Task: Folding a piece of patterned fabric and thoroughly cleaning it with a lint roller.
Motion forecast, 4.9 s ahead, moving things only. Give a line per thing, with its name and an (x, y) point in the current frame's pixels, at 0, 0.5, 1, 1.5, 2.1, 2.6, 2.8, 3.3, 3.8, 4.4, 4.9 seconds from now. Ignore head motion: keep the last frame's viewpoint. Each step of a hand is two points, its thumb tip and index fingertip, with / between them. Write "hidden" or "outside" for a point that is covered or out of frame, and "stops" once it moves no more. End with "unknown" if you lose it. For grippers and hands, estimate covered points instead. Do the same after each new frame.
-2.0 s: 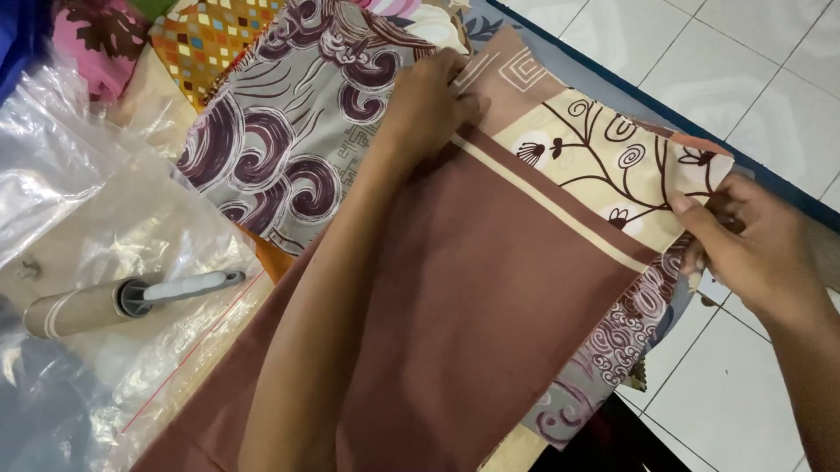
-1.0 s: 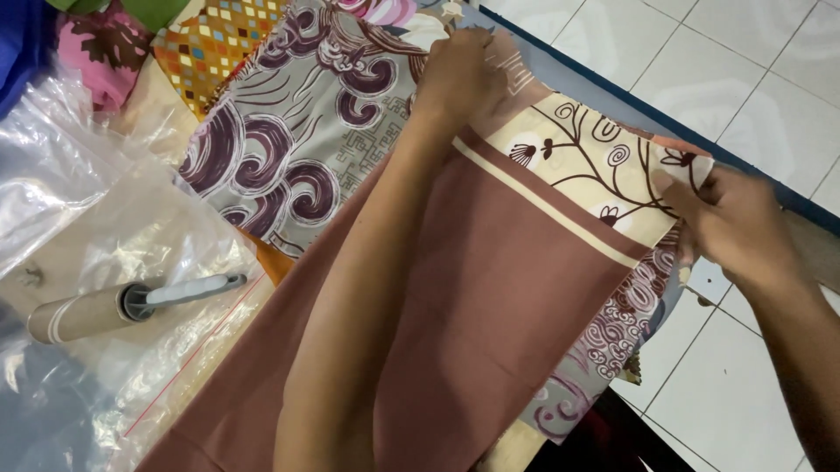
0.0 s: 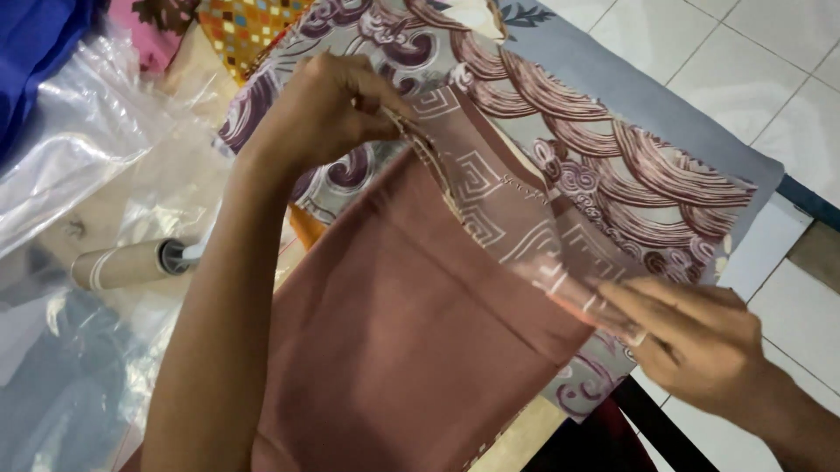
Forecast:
brown patterned fabric: (427, 302) (352, 372) (287, 448) outside outside outside outside outside outside (279, 459) (270, 466)
left hand: (403, 134)/(415, 114) (293, 266)/(296, 248) (218, 391)/(226, 365) (198, 419)/(227, 378) (214, 394)/(218, 379) (208, 394)/(212, 380) (226, 395)/(217, 373) (226, 392)/(205, 361) (215, 398)/(207, 379) (372, 469)/(326, 385) (371, 471)/(329, 388)
right hand: (635, 311)/(618, 285) (497, 445)/(496, 423) outside outside outside outside outside outside outside (429, 353)/(403, 281) (346, 353)/(298, 315)

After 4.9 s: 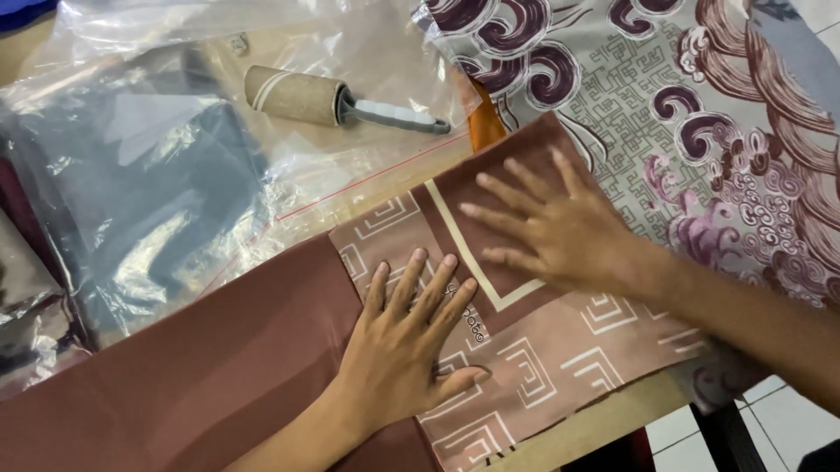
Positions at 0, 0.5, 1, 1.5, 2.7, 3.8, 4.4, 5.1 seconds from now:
brown patterned fabric: (387, 334) (387, 331) (383, 335) (384, 341) (383, 325) (467, 301) (453, 301) (458, 299)
left hand: (490, 375)/(474, 282) (489, 372)/(472, 280) (488, 369)/(472, 279) (489, 369)/(475, 281) (583, 261)/(606, 189) (696, 78)/(664, 63) (622, 243)/(641, 180) (620, 260)/(638, 190)
right hand: (490, 258)/(465, 201) (508, 300)/(474, 226) (585, 310)/(569, 299) (658, 276)/(679, 214) (620, 323)/(651, 239) (779, 269)/(779, 268) (667, 299)/(670, 229) (703, 262)/(753, 199)

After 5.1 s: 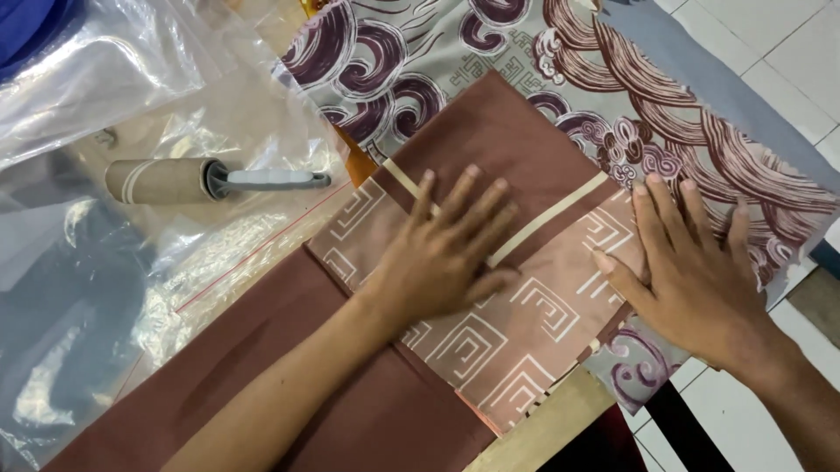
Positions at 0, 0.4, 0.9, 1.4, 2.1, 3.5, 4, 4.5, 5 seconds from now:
lint roller with gray handle: (209, 180) (209, 180) (205, 178) (184, 132) (554, 146) (564, 210) (616, 101) (574, 158) (559, 153)
left hand: (517, 280)/(522, 205) (561, 404)/(584, 325) (555, 413)/(585, 327) (562, 405)/(585, 332) (433, 385)/(437, 380) (437, 291)/(411, 202) (439, 288)/(413, 201) (502, 189)/(466, 123) (503, 192)/(448, 125)
right hand: (603, 260)/(639, 186) (549, 214)/(571, 156) (302, 200)/(290, 159) (256, 143)/(248, 122) (611, 180)/(618, 167) (625, 245)/(620, 217) (666, 133)/(692, 168) (630, 201)/(656, 232) (604, 193)/(643, 200)

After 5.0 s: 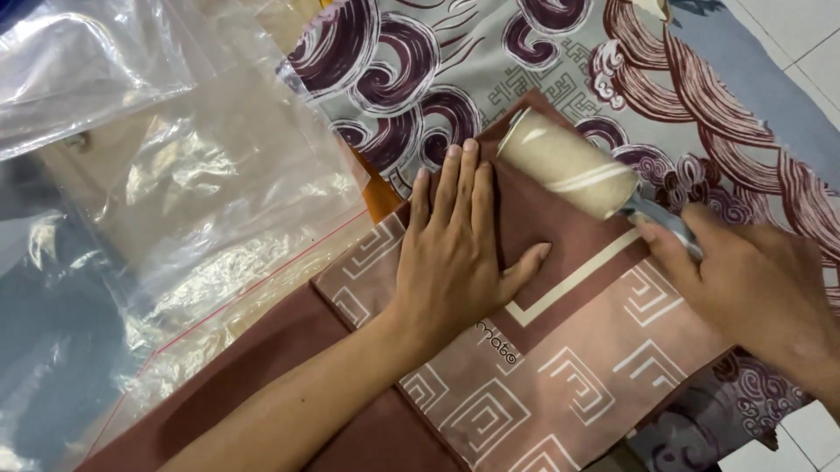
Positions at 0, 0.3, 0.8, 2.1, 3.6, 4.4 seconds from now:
lint roller with gray handle: (608, 193) (660, 124) (611, 158) (639, 267) (715, 285) (736, 364)
left hand: (547, 244)/(486, 159) (548, 245)/(486, 159) (545, 246)/(487, 159) (545, 252)/(514, 161) (547, 253)/(516, 162) (624, 469)/(672, 411)
right hand: (653, 239)/(695, 247) (688, 169)/(737, 202) (641, 208)/(693, 224) (689, 324)/(716, 314) (769, 328)/(784, 346) (778, 414)/(822, 446)

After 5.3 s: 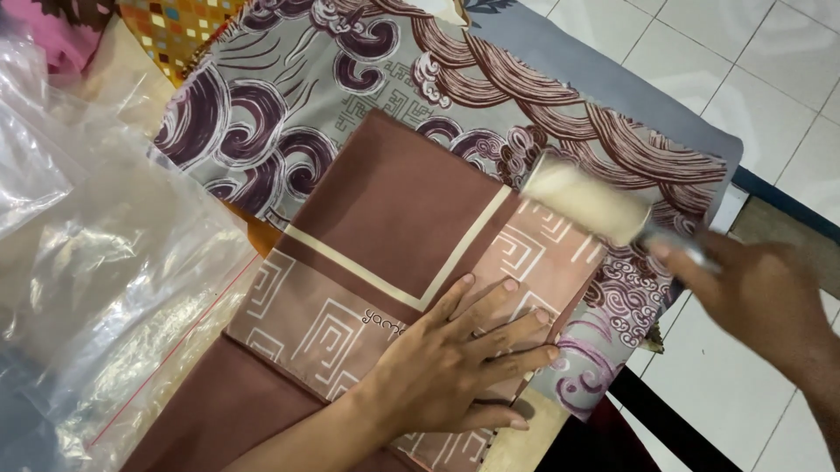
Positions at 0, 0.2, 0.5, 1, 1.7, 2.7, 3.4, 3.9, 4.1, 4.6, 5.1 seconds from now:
lint roller with gray handle: (627, 223) (628, 215) (567, 229) (597, 251) (563, 274) (521, 310) (514, 393) (542, 404) (507, 350) (427, 229) (386, 247)
left hand: (531, 430)/(561, 355) (506, 373)/(511, 359) (421, 253)/(407, 210) (431, 263)/(413, 203) (430, 263)/(412, 203) (401, 270)/(388, 205) (346, 323)/(323, 255) (343, 322)/(319, 258) (345, 346)/(354, 336) (452, 444)/(457, 352) (459, 437)/(459, 347)
right hand: (665, 266)/(696, 260) (680, 221)/(710, 260) (614, 204)/(652, 229) (635, 212)/(618, 211) (599, 243)/(594, 249) (558, 268)/(554, 269) (535, 347)/(525, 339) (557, 357)/(547, 341) unknown

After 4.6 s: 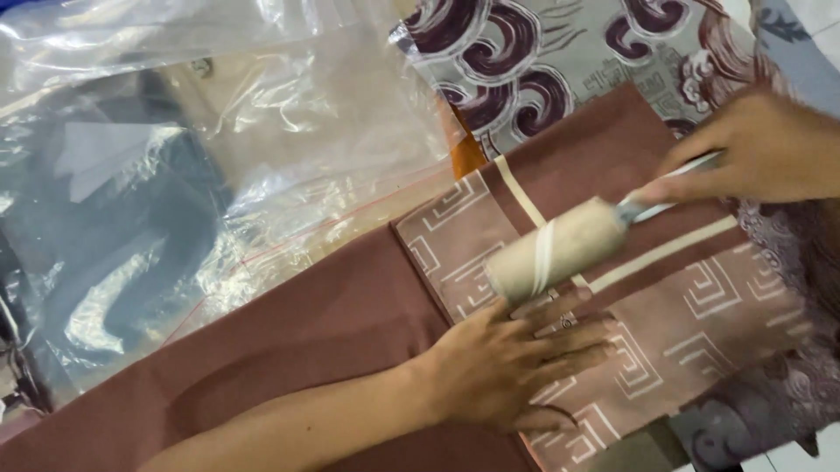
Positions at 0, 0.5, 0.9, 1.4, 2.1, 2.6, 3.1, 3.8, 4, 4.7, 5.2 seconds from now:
lint roller with gray handle: (604, 224) (562, 222) (511, 187) (505, 185) (599, 226) (607, 207) (626, 154) (578, 323) (551, 288) (606, 370) (651, 435)
left hand: (571, 432)/(616, 351) (573, 429)/(617, 347) (574, 428)/(617, 350) (571, 431)/(614, 349) (567, 434)/(616, 357) (570, 438)/(617, 357) (470, 283)/(512, 276) (416, 228)/(451, 220) (417, 229)/(449, 221) (420, 228)/(448, 221) (509, 247)/(467, 201)
right hand: (651, 202)/(656, 201) (602, 193)/(597, 185) (560, 185)/(565, 167) (558, 186)/(559, 168) (636, 195)/(639, 202) (646, 180)/(656, 185) (674, 126)/(691, 150) (636, 295)/(640, 295) (612, 279)/(622, 283) (644, 340)/(651, 321) (678, 378)/(680, 370)

